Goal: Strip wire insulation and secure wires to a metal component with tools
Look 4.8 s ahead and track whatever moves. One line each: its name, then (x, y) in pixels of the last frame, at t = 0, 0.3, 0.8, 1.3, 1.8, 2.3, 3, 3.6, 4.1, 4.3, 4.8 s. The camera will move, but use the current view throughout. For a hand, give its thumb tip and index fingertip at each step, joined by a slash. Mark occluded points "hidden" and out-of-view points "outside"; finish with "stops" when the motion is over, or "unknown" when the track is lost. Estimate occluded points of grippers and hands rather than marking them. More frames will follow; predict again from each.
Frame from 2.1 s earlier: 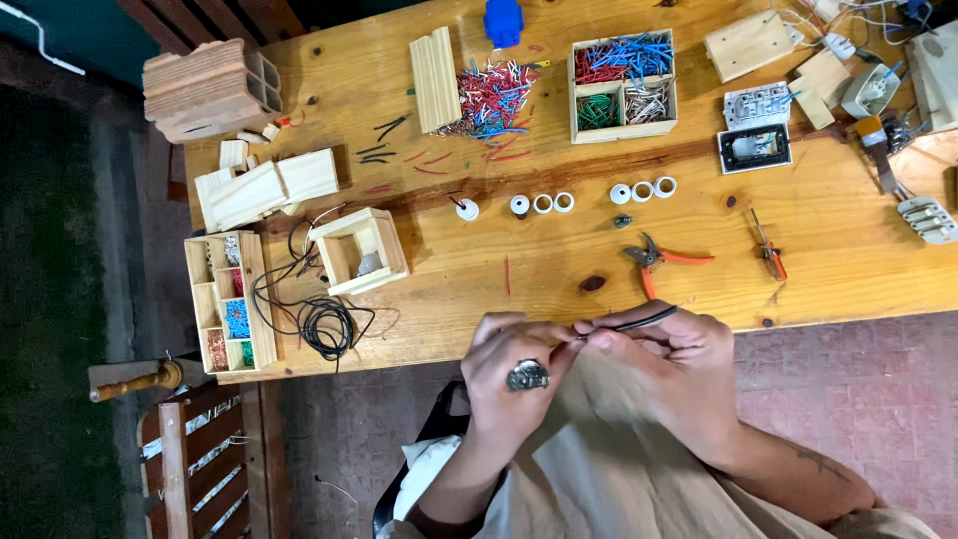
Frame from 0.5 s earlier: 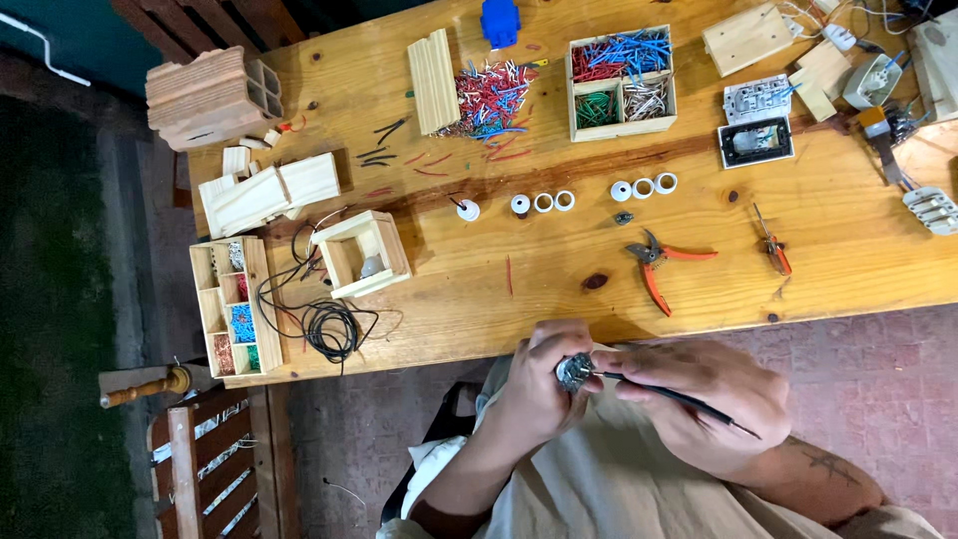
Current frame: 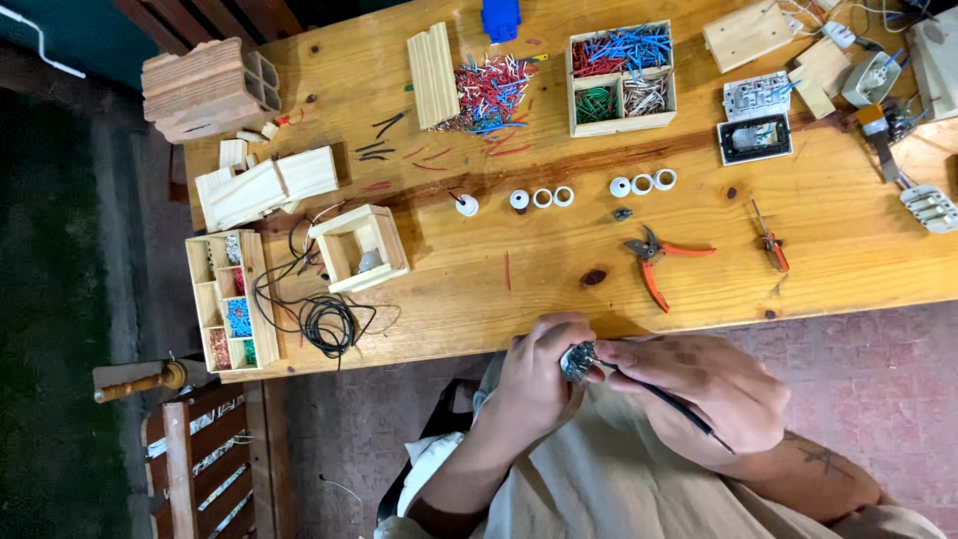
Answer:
short black wire with stripped ends: (671, 400) (666, 391) (680, 393) (662, 413) (653, 407) (666, 383) (666, 378) (673, 351) (644, 343) (626, 332) (620, 312)
left hand: (594, 365)/(589, 334) (590, 369)/(594, 339) (607, 369)/(586, 343) (607, 366)/(591, 341) (606, 364)/(601, 331) (616, 360)/(609, 324) (619, 360)/(607, 327) (601, 370)/(605, 331) (584, 375)/(591, 335) (575, 368)/(589, 336) (579, 367)/(598, 337)
right hand: (602, 382)/(622, 364) (621, 391)/(604, 353) (621, 371)/(627, 366) (595, 387)/(612, 365) (600, 376)/(608, 355) (616, 354)/(613, 347) (612, 357)/(611, 349) (620, 345)/(619, 331) (606, 341)/(599, 335) (601, 335)/(595, 329) (597, 335)/(610, 328)

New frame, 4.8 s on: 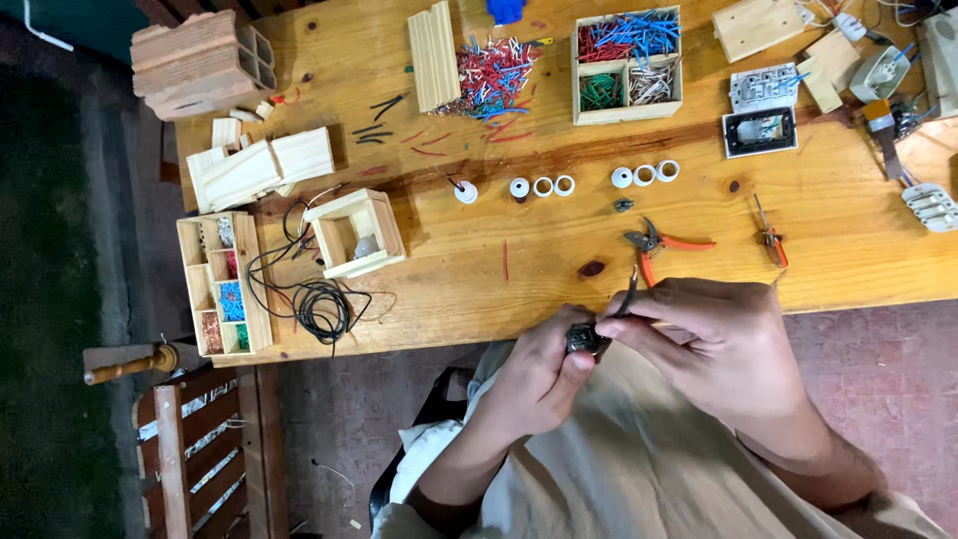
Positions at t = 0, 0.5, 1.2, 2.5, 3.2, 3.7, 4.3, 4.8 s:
small metal lamp socket insert: (584, 338) (581, 347) (551, 333) (575, 348) (565, 321) (563, 310) (552, 311) (559, 317)
short black wire with stripped ends: (626, 302) (630, 316) (591, 300) (603, 312) (601, 287) (581, 271) (588, 263) (593, 271)
left hand: (582, 358)/(600, 328) (580, 372)/(603, 336) (553, 342)/(573, 334) (571, 373)/(585, 338) (536, 295)/(571, 310) (540, 280)/(573, 307) (561, 308)/(564, 299) (563, 310)/(569, 312)
right hand: (602, 325)/(615, 318) (593, 330)/(613, 322) (570, 330)/(584, 331) (582, 332)/(602, 349) (578, 307)/(599, 336) (568, 295)/(583, 315) (570, 288)/(590, 296) (580, 296)/(590, 307)

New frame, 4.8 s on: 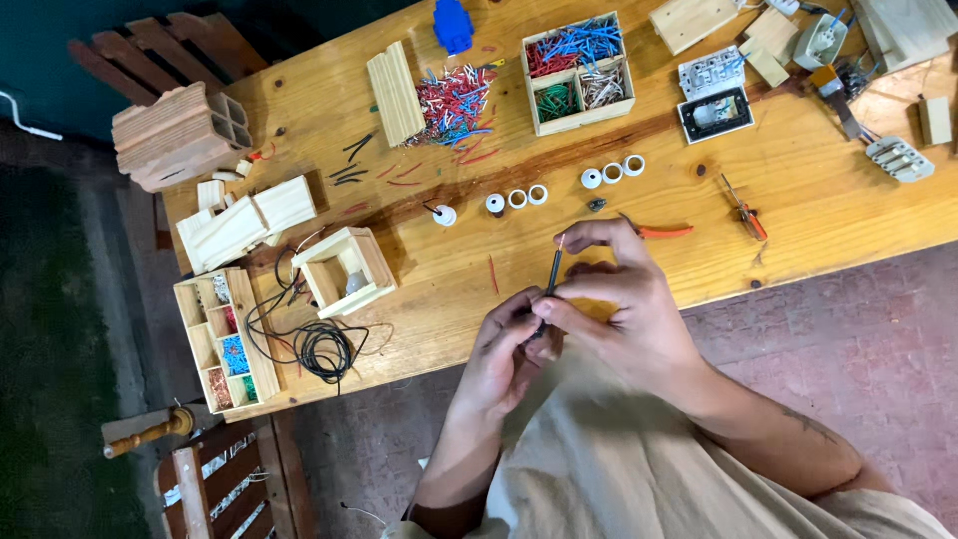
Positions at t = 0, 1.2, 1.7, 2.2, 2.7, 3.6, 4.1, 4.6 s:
small metal lamp socket insert: (536, 323) (496, 294) (484, 299) (504, 293) (518, 290) (510, 285) (516, 287) (515, 291)
short black wire with stripped ends: (552, 274) (467, 257) (456, 259) (483, 252) (497, 238) stops
orange-handled screwdriver: (744, 211) (654, 305) (591, 324) (617, 319) (635, 315) (621, 297) (630, 306) (632, 293)
left hand: (538, 316)/(545, 317) (492, 277)/(499, 285) (479, 281)/(489, 286) (503, 274)/(509, 281) (519, 267)/(520, 277) (510, 261)/(515, 267) (518, 264)/(521, 273) (514, 267)/(521, 264)
right hand: (543, 300)/(556, 309) (681, 328)/(684, 309) (641, 347)/(635, 312) (669, 364)/(701, 315) (703, 360)/(695, 326) (659, 336)/(659, 321) (667, 351)/(687, 337) (670, 343)/(715, 312)

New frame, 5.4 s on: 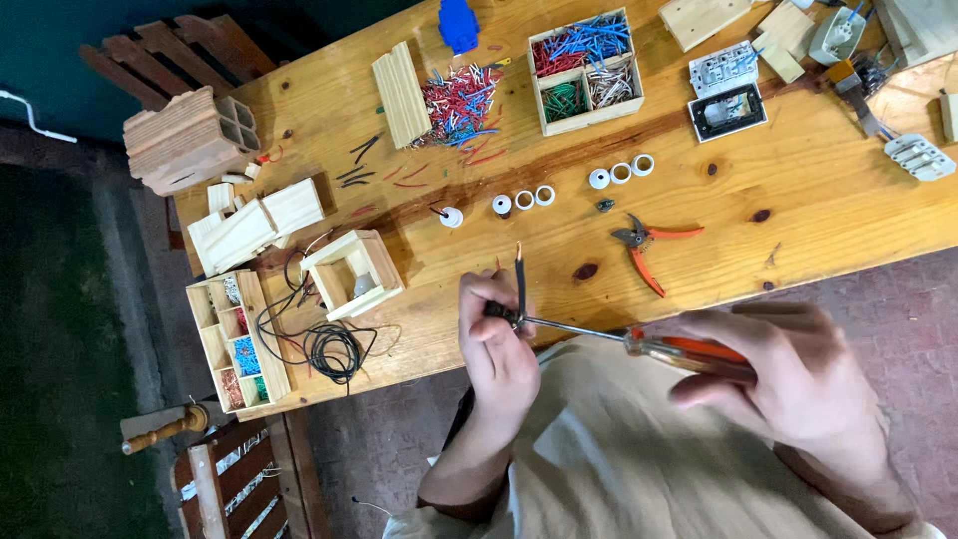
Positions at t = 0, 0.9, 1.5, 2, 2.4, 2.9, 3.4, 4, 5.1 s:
small metal lamp socket insert: (504, 314) (493, 320) (502, 332) (501, 358) (500, 354) (505, 356) (496, 354) (476, 359) (472, 345)
short black wire with stripped ends: (521, 283) (505, 279) (520, 298) (510, 332) (506, 321) (519, 330) (495, 331) (456, 322) (479, 310)
orange-handled screwdriver: (639, 341) (614, 362) (611, 345) (591, 377) (546, 368) (597, 372) (581, 368) (574, 379) (499, 353)
left hand: (476, 327)/(514, 309) (463, 318)/(504, 316) (481, 350)/(513, 321) (470, 367)/(513, 349) (468, 359)/(510, 344) (485, 374)/(511, 345) (465, 353)/(500, 352) (490, 340)/(426, 340) (441, 345)/(485, 345)
right hand: (667, 404)/(666, 326) (631, 374)/(595, 358) (615, 337)/(568, 344) (635, 411)/(584, 377) (615, 411)/(568, 377) (605, 385)/(558, 371) (587, 382)/(546, 363) (583, 399)/(516, 377) (597, 384)/(516, 356)

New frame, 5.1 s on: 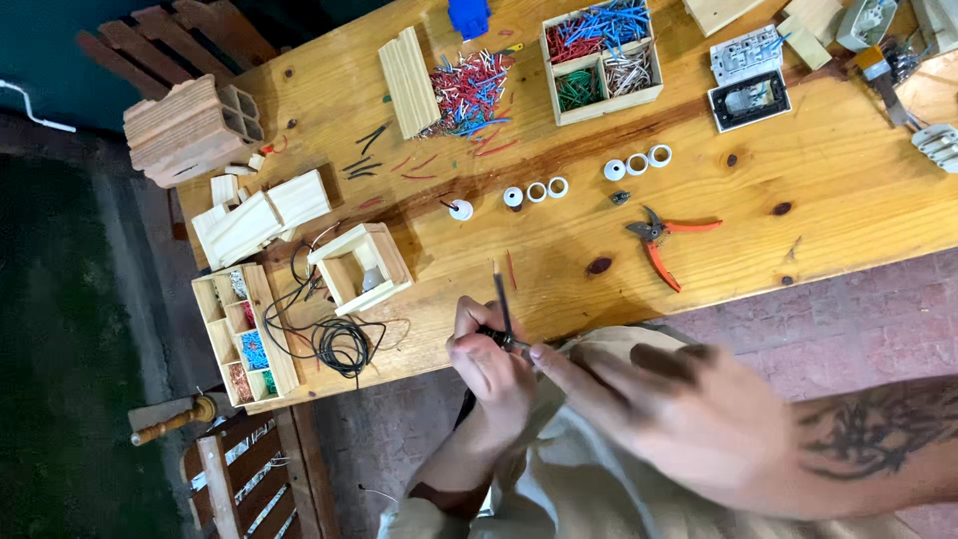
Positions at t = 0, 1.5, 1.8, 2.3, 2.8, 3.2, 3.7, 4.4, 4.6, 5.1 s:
small metal lamp socket insert: (497, 338) (510, 344) (505, 353) (501, 352) (513, 338) (528, 320) (532, 313) (522, 330) (520, 325) (493, 336)
short black wire with stripped ends: (503, 302) (477, 320) (485, 325) (483, 325) (520, 307) (539, 286) (541, 276) (548, 331) (529, 326) (486, 314)
orange-handled screwdriver: (525, 347) (607, 368) (602, 391) (585, 402) hidden hidden hidden (628, 383) (626, 363) (525, 351)
left hand: (466, 339)/(508, 338) (482, 304)/(516, 343) (454, 318)/(517, 351) (447, 350)/(507, 345) (480, 333)/(534, 340) (497, 310)/(533, 318) (498, 307)/(535, 312) (489, 343)/(537, 323) (486, 299)/(502, 281) (436, 311)/(509, 340)
right hand: (628, 379)/(545, 350) (591, 371)/(545, 349) (597, 391)/(543, 365) (607, 404)/(534, 368) (620, 416)/(544, 354) (619, 402)/(558, 331) (608, 378)/(550, 323) (600, 370)/(546, 346) (591, 367)/(549, 342) (597, 383)/(546, 351)

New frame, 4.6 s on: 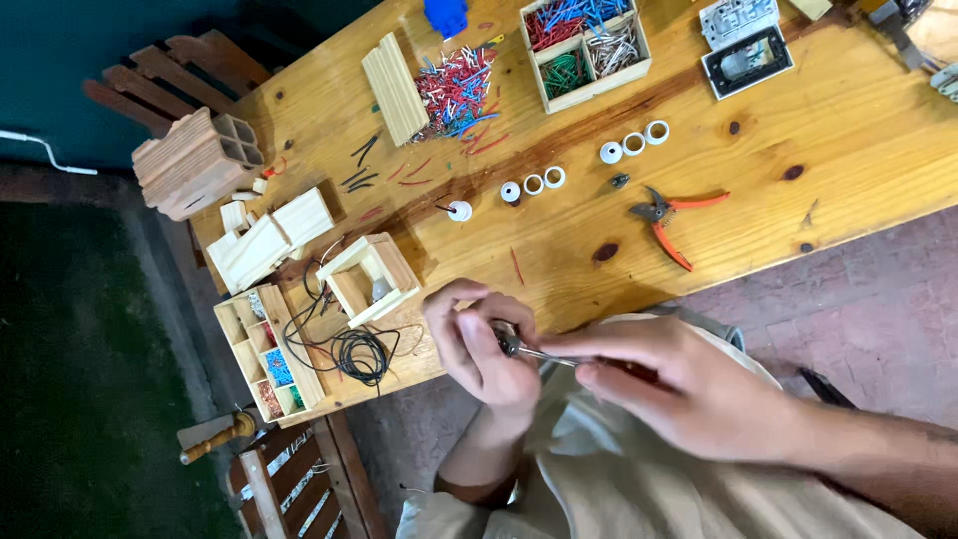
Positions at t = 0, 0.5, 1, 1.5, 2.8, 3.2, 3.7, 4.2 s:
small metal lamp socket insert: (504, 338) (484, 348) (488, 354) (488, 349) (516, 320) (512, 336) (507, 358) (512, 380)
short black wire with stripped ends: (518, 336) (476, 328) (469, 332) (465, 319) (507, 275) (498, 294) (491, 334) (498, 378)
orange-handled screwdriver: (614, 367) (513, 363) (592, 403) (588, 400) hidden (528, 344) (527, 365) (622, 397)
left hand: (467, 317)/(485, 295) (426, 330)/(502, 350) (437, 320)/(493, 346) (437, 317)/(488, 338) (479, 289)/(526, 320) (466, 305)/(514, 331) (459, 329)/(507, 358) (466, 356)/(508, 368)
right hand: (578, 374)/(537, 352) (587, 388)/(532, 362) (585, 395)/(523, 369) (591, 395)/(520, 370) (603, 368)/(546, 325) (580, 369)/(507, 330) (570, 384)/(515, 368) (577, 390)/(527, 395)

